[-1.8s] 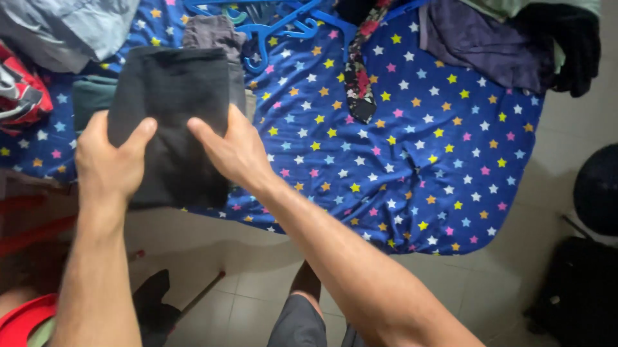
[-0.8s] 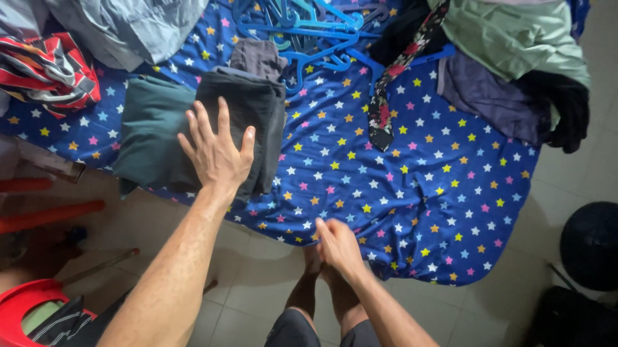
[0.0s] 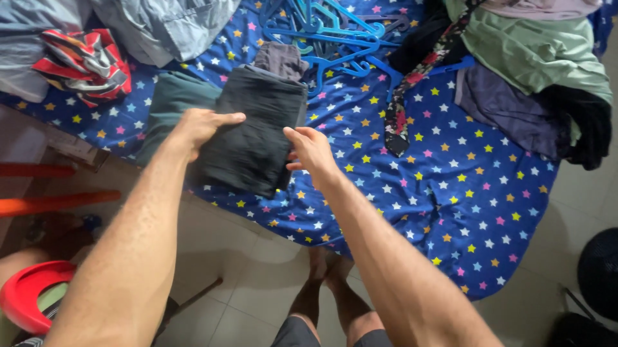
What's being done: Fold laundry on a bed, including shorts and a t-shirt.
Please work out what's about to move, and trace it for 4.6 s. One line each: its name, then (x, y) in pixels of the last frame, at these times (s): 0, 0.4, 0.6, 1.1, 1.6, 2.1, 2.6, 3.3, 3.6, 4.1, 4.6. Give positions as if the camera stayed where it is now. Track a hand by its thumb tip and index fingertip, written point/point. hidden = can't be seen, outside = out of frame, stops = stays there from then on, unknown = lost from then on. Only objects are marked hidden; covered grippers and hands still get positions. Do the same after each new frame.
folded black garment: (249, 133) (215, 124) (158, 118) (166, 119) (163, 137) (171, 139) (169, 130) (171, 118) stops
purple shorts: (510, 111) (510, 111) (510, 111) (510, 111) (510, 111) (510, 111) (510, 111) (510, 111) (510, 111) (510, 111) (523, 120)
left hand: (239, 118)/(228, 125) (201, 127)/(207, 105) (141, 120)/(149, 97) (160, 119)/(149, 100) (145, 158)/(157, 150) (160, 150)/(122, 125) (193, 136)/(161, 107) (425, 197)/(411, 177) (422, 197)/(405, 177) (416, 196)/(397, 177) (417, 193)/(400, 174)
right hand: (286, 126)/(291, 128) (238, 124)/(250, 118) (208, 127)/(211, 117) (325, 187)/(315, 188) (377, 244)/(373, 248) (378, 265)/(377, 269) (426, 231)/(426, 233) (413, 222)/(422, 223) (414, 220)/(423, 222) (485, 114)/(518, 98) (507, 126)/(519, 102)

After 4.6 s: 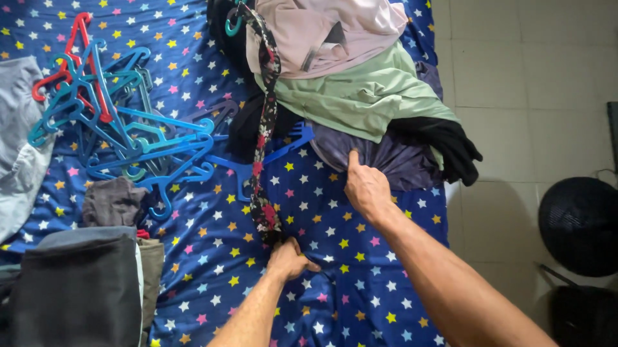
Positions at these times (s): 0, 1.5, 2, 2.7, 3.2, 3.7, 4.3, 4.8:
purple shorts: (377, 159) outside outside outside outside outside outside outside
left hand: (317, 270)/(297, 253) outside unknown
right hand: (358, 179)/(359, 151) outside unknown

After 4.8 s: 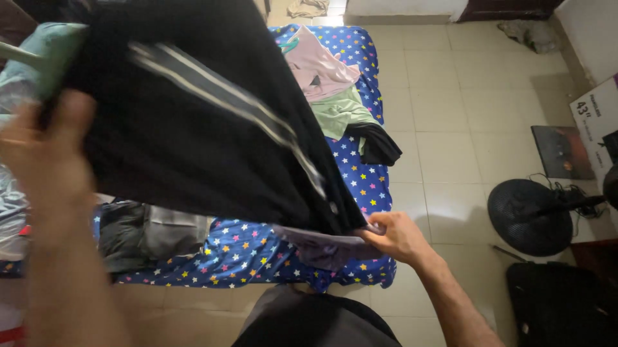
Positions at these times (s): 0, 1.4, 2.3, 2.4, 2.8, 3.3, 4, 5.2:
purple shorts: (323, 247) (286, 102) stops
green plastic hanger: (24, 58) (236, 173) (384, 138) (376, 158) (325, 154) (272, 97) stops
black shorts with side stripes: (208, 120) (259, 230) (295, 251) (289, 251) (295, 282) (276, 245) (310, 217) (268, 205)
left hand: (83, 96)/(66, 85) (233, 199)/(222, 202) (281, 256)/(276, 248) (297, 276)/(292, 265) (287, 297)/(284, 296) (261, 223)/(271, 210) (243, 214)/(251, 204) (127, 203)/(142, 189)
right hand: (363, 229)/(369, 230) (265, 180)/(290, 174) (378, 167)/(366, 174) (378, 171)/(369, 174) (348, 153)/(340, 152) (277, 224)/(290, 218) (365, 192)/(348, 162) (429, 156)/(410, 138)

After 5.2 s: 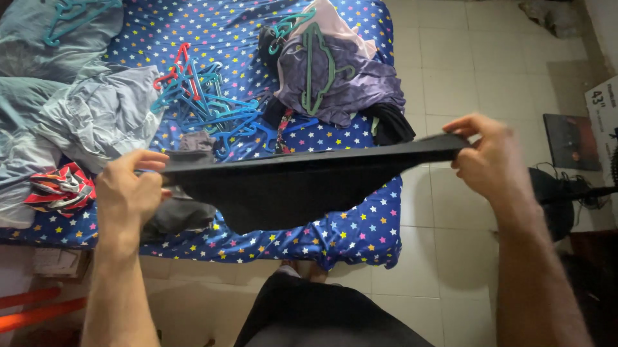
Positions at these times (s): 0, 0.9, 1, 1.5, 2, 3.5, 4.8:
black shorts with side stripes: (295, 188) (311, 303) (316, 312) (320, 309) (315, 224) (317, 183) (316, 191)
left hand: (151, 175)/(165, 161) (247, 339)/(253, 333) (250, 342)/(254, 340) (272, 331)/(262, 311) (265, 176)/(261, 181) (259, 190)/(252, 198) (227, 244)/(229, 248)
right hand: (465, 152)/(446, 131) (417, 339)/outside (415, 346)/outside (390, 314)/(394, 313) (373, 188)/(373, 189) (369, 194)/(376, 205) (287, 249)/(293, 255)

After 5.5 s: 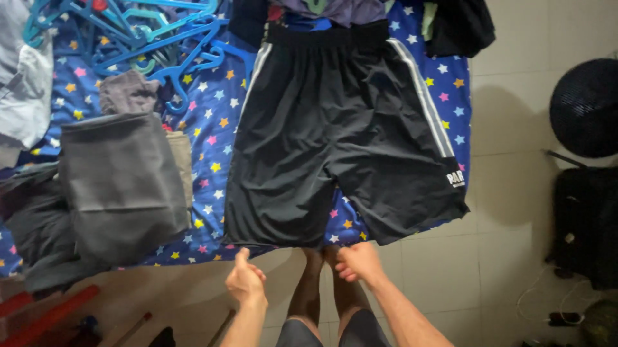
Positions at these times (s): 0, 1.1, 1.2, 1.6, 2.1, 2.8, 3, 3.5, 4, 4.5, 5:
black shorts with side stripes: (338, 135) (341, 134) (342, 137) (347, 135) (350, 133) (349, 136) (350, 133) (354, 126) (339, 125) stops
left hand: (244, 249)/(255, 267) (383, 224)/(379, 230) (381, 225)/(378, 232) (395, 241)/(390, 234) (398, 237)/(389, 232) (386, 226)/(391, 233) (391, 223)/(391, 228) (383, 195)/(382, 184) (367, 161)/(365, 170) (368, 185)/(361, 197) (379, 182)/(369, 192)
right hand: (342, 250)/(341, 261) (471, 202)/(470, 198) (477, 202)/(474, 200) (484, 208)/(485, 191) (483, 195)/(489, 200) (476, 190)/(479, 197) (480, 193)/(486, 195) (488, 150)/(475, 141) (454, 120)/(458, 116) (453, 140)/(459, 144) (450, 140)/(457, 148)

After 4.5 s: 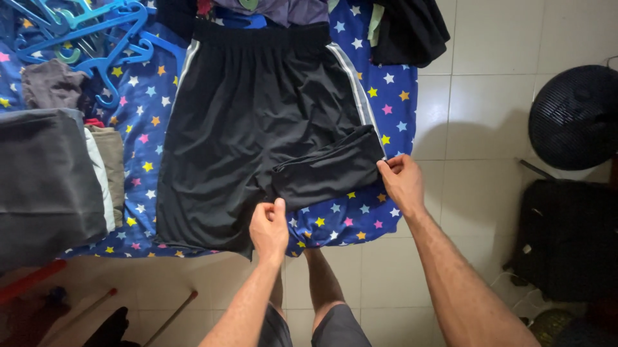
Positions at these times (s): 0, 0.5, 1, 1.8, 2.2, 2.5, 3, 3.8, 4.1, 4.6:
black shorts with side stripes: (267, 130) (270, 132) (261, 121) (250, 103) (249, 100) (249, 97) (253, 91) (254, 104) (254, 90) (233, 113)
left hand: (280, 201)/(276, 211) (290, 200)/(279, 209) (273, 189)/(279, 159) (260, 124)/(258, 124) (260, 118)/(253, 120) (253, 124)/(244, 120) (255, 120)/(258, 111) (224, 86)/(207, 50) (253, 133)/(247, 96) (197, 189)/(192, 177)
right hand: (380, 161)/(389, 165) (380, 160)/(388, 168) (381, 136)/(367, 128) (363, 85)/(366, 87) (363, 77)/(373, 78) (362, 81)/(375, 82) (366, 79)/(381, 84) (373, 79)/(388, 82) (373, 76)/(389, 79) (319, 149)/(340, 142)

